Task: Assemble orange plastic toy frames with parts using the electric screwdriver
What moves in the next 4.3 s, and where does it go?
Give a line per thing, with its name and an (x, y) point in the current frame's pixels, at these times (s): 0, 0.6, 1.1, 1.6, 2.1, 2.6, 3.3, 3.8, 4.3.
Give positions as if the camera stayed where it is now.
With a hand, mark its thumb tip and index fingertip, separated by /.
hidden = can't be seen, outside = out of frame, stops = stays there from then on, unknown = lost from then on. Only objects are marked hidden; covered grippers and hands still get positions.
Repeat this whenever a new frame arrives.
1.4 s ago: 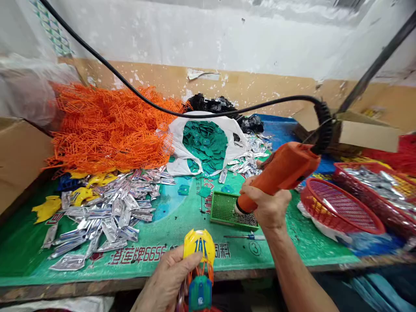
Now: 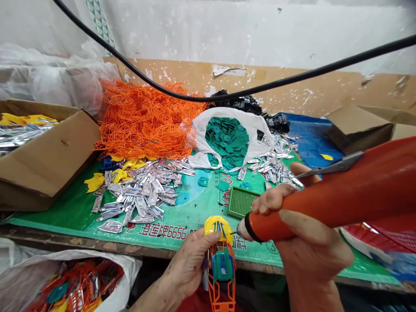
orange electric screwdriver: (341, 196) (330, 197) (330, 204) (329, 209) (373, 195) (316, 174) (311, 176) (307, 176) (337, 186)
left hand: (225, 232)/(225, 237) (225, 232)/(224, 237) (226, 232)/(226, 238) (228, 236)/(223, 242) (227, 235)/(226, 240) (229, 238)/(230, 245) (227, 235)/(232, 242) (225, 233)/(230, 240) (223, 230)/(231, 238)
right hand: (277, 208)/(295, 169) (266, 210)/(283, 173) (253, 215)/(257, 203) (248, 218)/(252, 211) (284, 203)/(298, 181) (268, 183)/(276, 184) (265, 185)/(272, 187) (263, 183)/(270, 184) (282, 199)/(298, 178)

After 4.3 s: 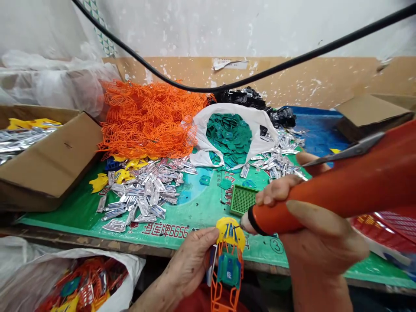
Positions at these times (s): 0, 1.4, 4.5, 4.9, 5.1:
orange electric screwdriver: (348, 185) (336, 204) hidden (341, 96) (341, 96)
left hand: (225, 230)/(233, 237) (224, 232)/(224, 243) unknown
right hand: (285, 199)/(303, 177) (245, 219)/(248, 214) unknown

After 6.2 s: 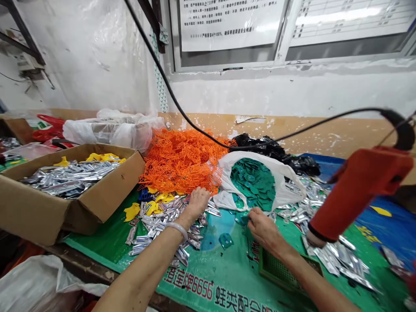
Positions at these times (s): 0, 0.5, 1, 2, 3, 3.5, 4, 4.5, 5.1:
orange plastic toy frame: hidden (213, 213) (218, 257) (232, 302) (224, 275) (225, 276) (223, 277) (229, 281) (225, 282)
teal plastic canopy piece: (245, 219) (247, 216) (230, 258) (236, 270) (238, 282) (239, 283) (236, 283) (251, 284) (238, 289)
left hand: (215, 197)/(213, 191) (210, 201)/(213, 202) (227, 256)/(224, 241) (236, 307)/(236, 263) (230, 267)/(238, 266) (230, 270)/(235, 268) (231, 273)/(233, 266) (231, 270)/(238, 270) (232, 278)/(235, 273)
right hand: (244, 222)/(247, 220) (251, 220)/(245, 211) (238, 270)/(229, 257) (240, 283)/(236, 264) (237, 290)/(239, 262) (239, 288)/(236, 260) (233, 288)/(232, 264) (246, 292)/(249, 270) (233, 296)/(235, 274)

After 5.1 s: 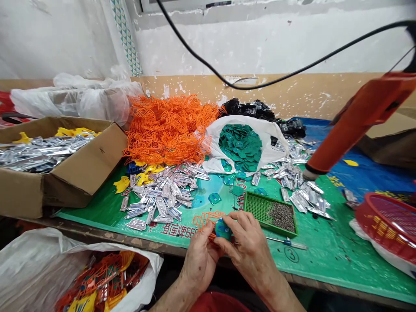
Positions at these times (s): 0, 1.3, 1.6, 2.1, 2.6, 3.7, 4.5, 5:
orange electric screwdriver: (356, 123) (356, 123) (335, 128) (324, 161) (324, 170) (336, 164) (298, 178) (295, 175)
orange plastic toy frame: (212, 225) (235, 241) (244, 242) (245, 239) stops
teal plastic canopy piece: (223, 229) (237, 240) (245, 241) (246, 238) (246, 237) (247, 234) stops
left hand: (216, 221)/(220, 218) (244, 242)/(243, 237) (254, 243)/(253, 241) (253, 239)/(254, 236) (253, 236)/(251, 237) (252, 235)/(248, 233) (254, 234)/(251, 234) (255, 236)/(249, 237)
right hand: (219, 234)/(220, 218) (347, 162)/(401, 145) (306, 141)/(315, 135) (276, 184)/(282, 182) (278, 189)/(285, 193) (294, 185)/(309, 162) (282, 203)/(293, 174) (277, 204)/(288, 178)

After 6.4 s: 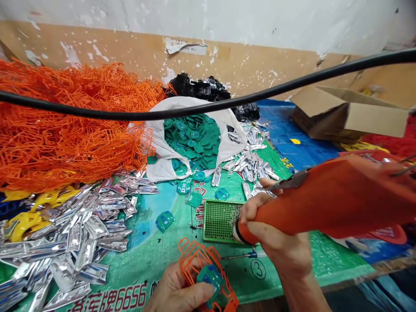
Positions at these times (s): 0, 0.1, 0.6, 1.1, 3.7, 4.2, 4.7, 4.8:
orange electric screwdriver: (318, 203) (318, 203) (317, 206) (365, 234) (317, 210) (318, 210) (322, 210) (332, 206)
orange plastic toy frame: (207, 277) (208, 277) (205, 273) (203, 272) hidden hidden (199, 267) (200, 266)
teal plastic canopy piece: (209, 280) (210, 281) (206, 273) (203, 268) hidden hidden (201, 263) (201, 262)
right hand: (246, 217)/(255, 213) (246, 217)/(254, 213) (243, 220)/(249, 216) (271, 239)/(296, 196) (250, 223)/(256, 218) (248, 224)/(257, 199) (249, 221)/(256, 200) (257, 220)/(270, 189)

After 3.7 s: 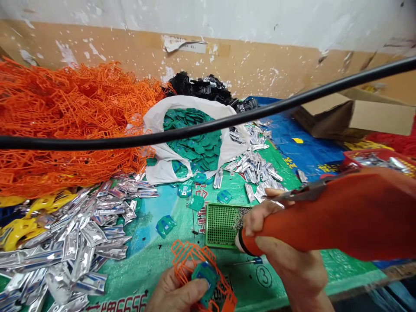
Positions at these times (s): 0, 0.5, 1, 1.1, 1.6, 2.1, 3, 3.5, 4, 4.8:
orange electric screwdriver: (332, 218) (332, 219) (337, 218) (349, 215) hidden hidden hidden hidden outside (335, 180)
orange plastic toy frame: hidden hidden (202, 276) (203, 275) (202, 280) (202, 282) (202, 282) (202, 282) (200, 279) (196, 288)
teal plastic canopy piece: hidden hidden (204, 272) (204, 270) (203, 270) (204, 271) (205, 271) (205, 272) (204, 271) (201, 284)
right hand: (257, 231)/(262, 226) (255, 231)/(263, 205) (255, 228)/(263, 206) (265, 228)/(278, 194) (263, 306)/(290, 237) outside/(274, 241) outside/(279, 241) outside/(266, 242) (236, 310)/(254, 267) (266, 198)/(280, 189)

